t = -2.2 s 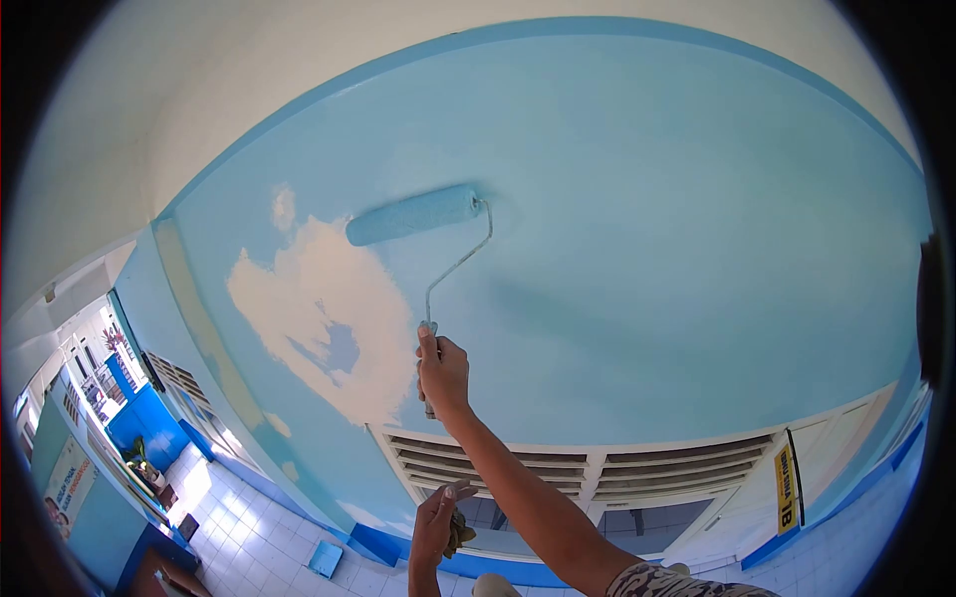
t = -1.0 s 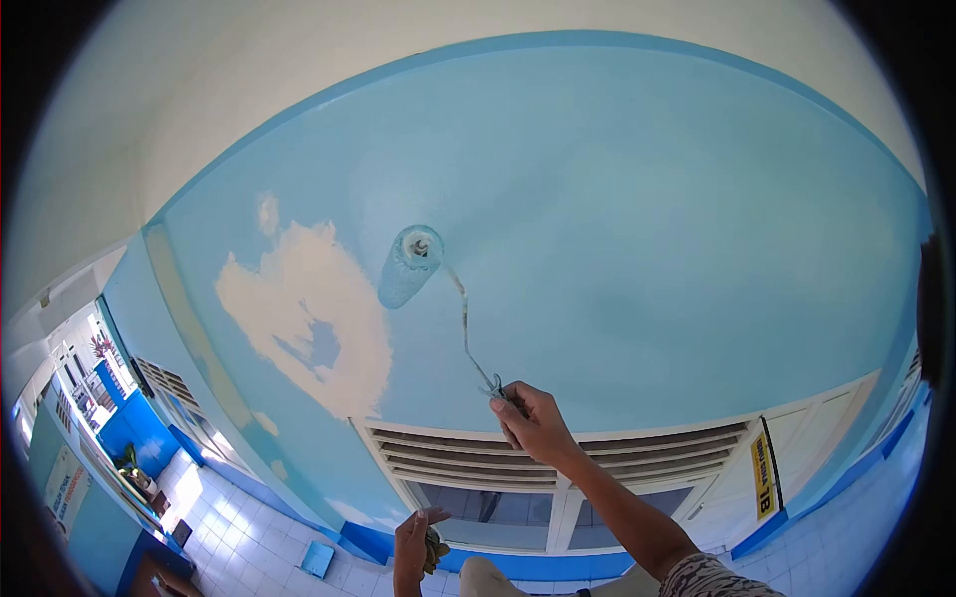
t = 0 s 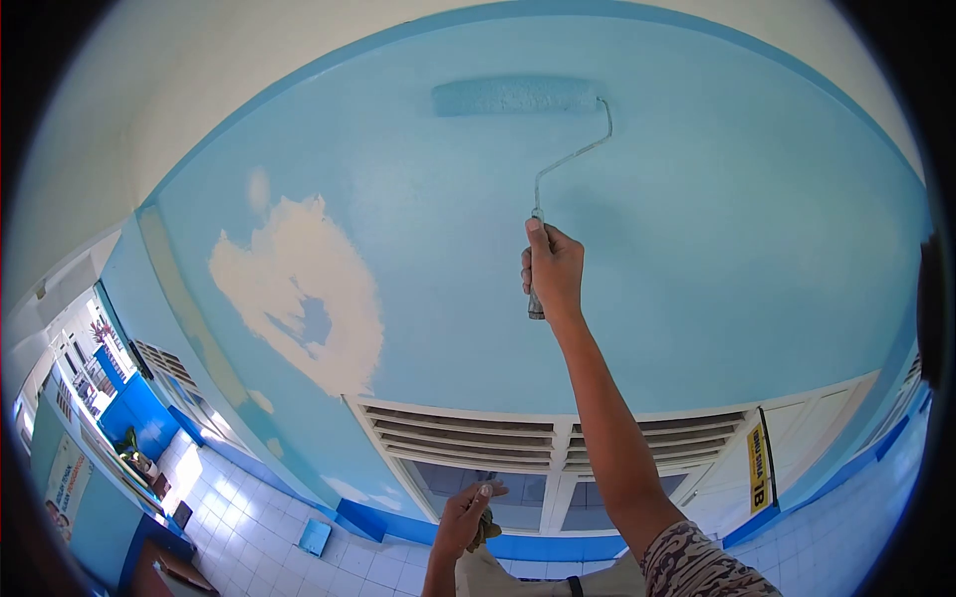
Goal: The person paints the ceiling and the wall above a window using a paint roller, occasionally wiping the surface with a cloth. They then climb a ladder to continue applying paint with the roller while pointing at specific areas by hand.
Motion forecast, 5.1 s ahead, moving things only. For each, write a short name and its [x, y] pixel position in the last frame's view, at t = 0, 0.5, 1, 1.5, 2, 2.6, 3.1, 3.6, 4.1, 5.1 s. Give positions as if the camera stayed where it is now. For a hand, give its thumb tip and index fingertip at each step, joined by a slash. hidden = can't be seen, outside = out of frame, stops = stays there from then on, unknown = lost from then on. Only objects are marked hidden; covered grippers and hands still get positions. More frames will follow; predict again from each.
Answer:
blue paint roller: [517, 97] [524, 270] [513, 70] [532, 350] [536, 324] [596, 72] [590, 271] [612, 46] [618, 74] [610, 385]
crumpled yellowish cloth: [485, 528] [494, 537] [510, 526] [511, 540] [513, 533] [552, 516] [547, 524] [541, 525] [534, 524] [558, 535]
left hand: [485, 487]/[498, 486] [497, 494]/[509, 496] [513, 487]/[524, 488] [519, 504]/[524, 500] [517, 499]/[517, 490] [559, 475]/[560, 457] [556, 486]/[558, 474] [548, 484]/[551, 472] [541, 485]/[545, 475] [571, 499]/[572, 495]
right hand: [530, 221]/[525, 249] [532, 380]/[527, 402] [533, 189]/[525, 210] [539, 447]/[531, 458] [538, 430]/[526, 435] [606, 194]/[586, 210] [605, 383]/[589, 390] [644, 160]/[623, 180] [653, 191]/[633, 210] [624, 472]/[612, 479]

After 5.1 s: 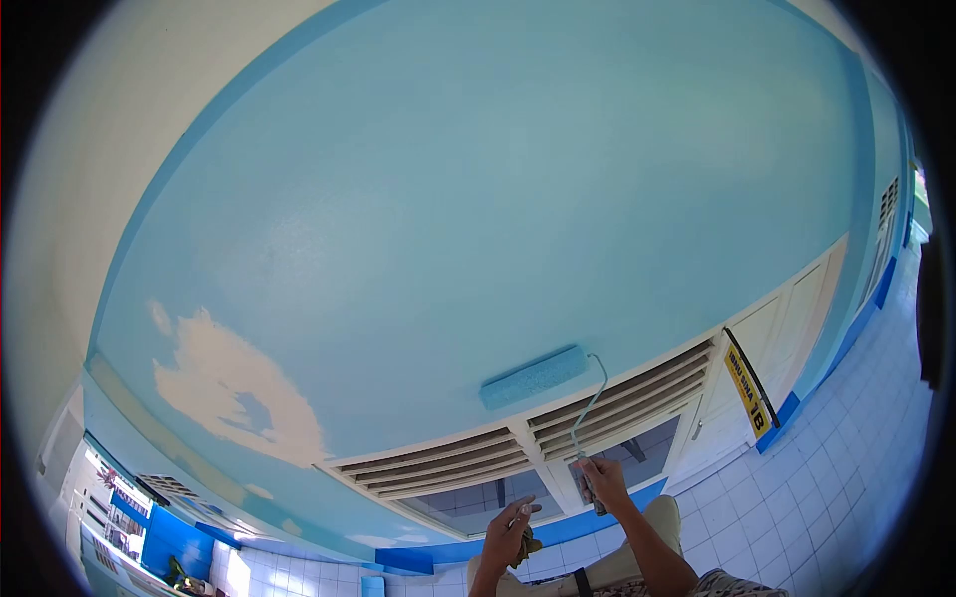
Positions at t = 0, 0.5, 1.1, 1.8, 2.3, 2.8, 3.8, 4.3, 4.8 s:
blue paint roller: [535, 376] [504, 271] [524, 201] [576, 390] [549, 259] [594, 346] [630, 366] [645, 279] [661, 344]
crumpled yellowish cloth: [527, 545] [532, 547] [545, 545] [549, 550] [507, 503] [509, 501] [513, 496] hidden hidden
left hand: [526, 507]/[531, 500] [534, 509]/[540, 504] [547, 508]/[555, 503] [553, 515]/[559, 510] [516, 478]/[507, 464] [484, 467]/[472, 445] [521, 484]/[513, 459] [560, 440]/[560, 412] [553, 444]/[548, 416]
right hand: [582, 460]/[574, 469] [561, 388]/[548, 402] [596, 320]/[583, 336] [614, 462]/[606, 473] [613, 367]/[601, 387] [645, 422]/[639, 437] [676, 430]/[669, 444] [700, 369]/[688, 386] [712, 406]/[704, 420]

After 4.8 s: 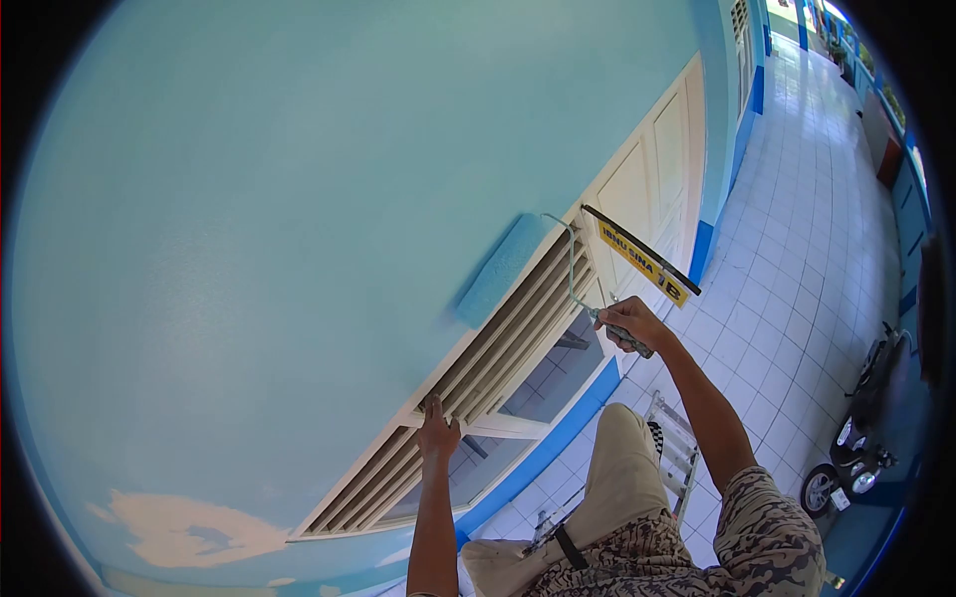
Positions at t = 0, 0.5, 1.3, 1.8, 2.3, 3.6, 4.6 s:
blue paint roller: [502, 270] [520, 264] [501, 247] [515, 216] [557, 173] [561, 178] [558, 181]
right hand: [600, 313]/[600, 330] [611, 307]/[609, 322] [577, 328]/[562, 348] [540, 329]/[511, 343] [568, 278]/[542, 284] [576, 280]/[549, 287] [582, 279]/[555, 288]

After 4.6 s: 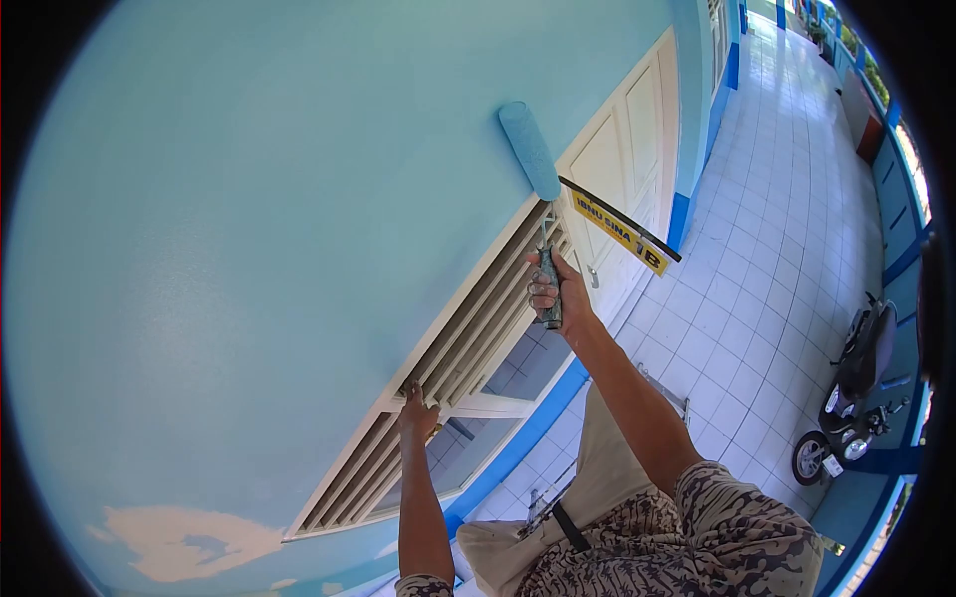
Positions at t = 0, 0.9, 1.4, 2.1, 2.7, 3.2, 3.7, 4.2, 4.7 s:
blue paint roller: [529, 151] [439, 273] [497, 191] [513, 162] [501, 65] [475, 3] [545, 144] [525, 89] outside
right hand: [558, 249]/[530, 259] [503, 370]/[479, 392] [534, 298]/[506, 309] [564, 262]/[539, 278] [591, 155]/[573, 179] [589, 71]/[573, 92] [640, 174]/[637, 192] [633, 134]/[631, 157] outside

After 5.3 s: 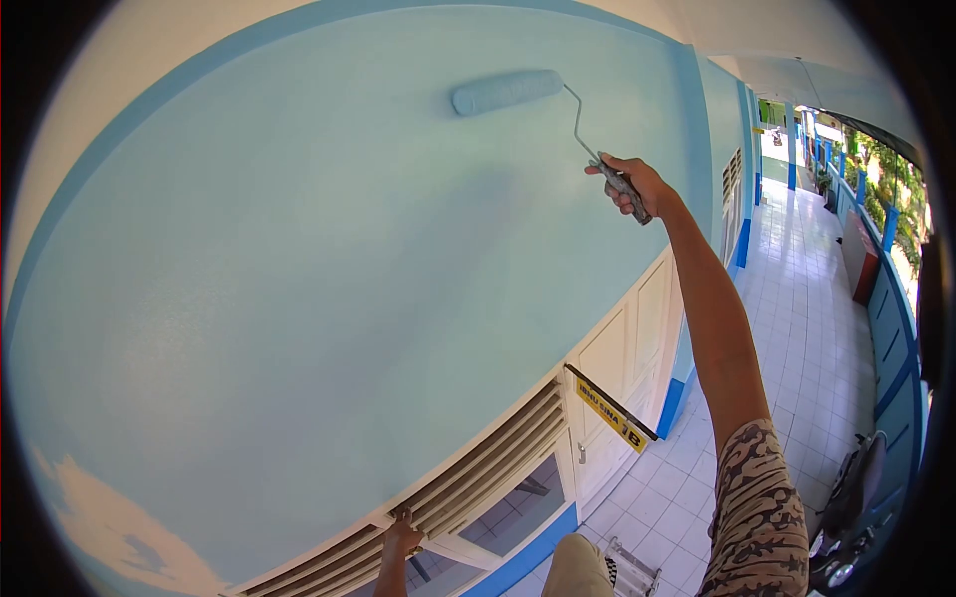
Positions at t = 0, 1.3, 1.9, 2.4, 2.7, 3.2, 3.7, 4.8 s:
blue paint roller: [508, 91] [522, 300] [489, 283] [465, 284] [492, 384] [425, 267] [451, 362] [383, 319]
right hand: [604, 153]/[591, 176] [608, 348]/[602, 363] [585, 340]/[582, 359] [559, 356]/[552, 371] [573, 423]/[574, 438] [535, 336]/[534, 356] [542, 423]/[541, 434] [477, 416]/[473, 421]

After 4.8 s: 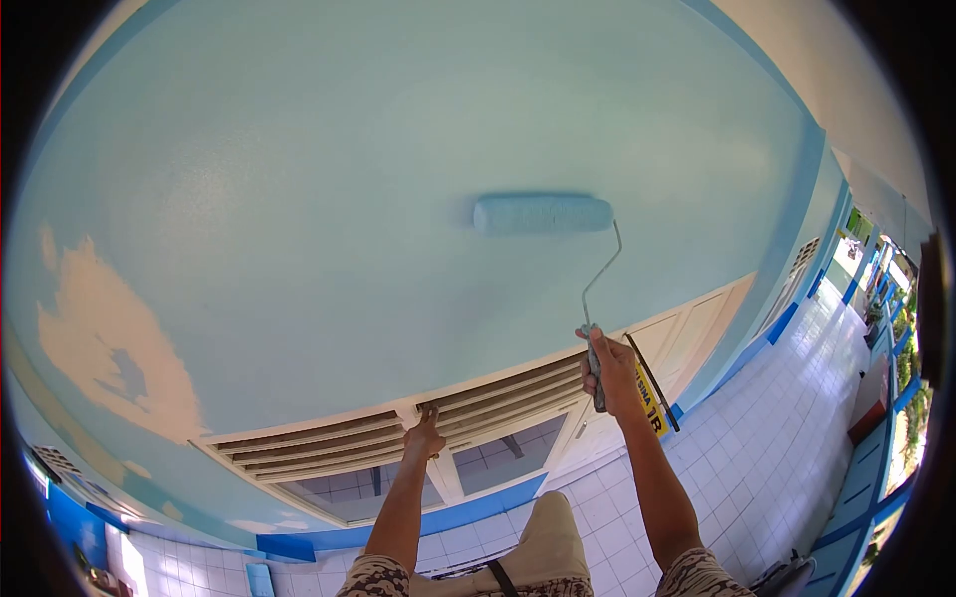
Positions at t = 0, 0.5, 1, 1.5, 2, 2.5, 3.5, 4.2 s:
blue paint roller: [544, 213] [516, 357] [535, 173] outside outside [501, 120] [390, 205] [371, 213]
crumpled yellowish cloth: hidden hidden hidden hidden hidden [453, 507] [483, 477] [469, 483]
left hand: [438, 441]/[432, 404] [435, 444]/[433, 407] [447, 478]/[431, 453] [454, 484]/[435, 463] [446, 486]/[428, 464] [465, 485]/[451, 468] [474, 434]/[452, 397] [460, 445]/[461, 439]
right hand: [596, 330]/[577, 337] [568, 428]/[562, 440] [603, 301]/[588, 308] [600, 71]/[586, 92] [592, 54]/[580, 77] [562, 265]/[547, 281] [457, 362]/[454, 391] [432, 367]/[430, 390]

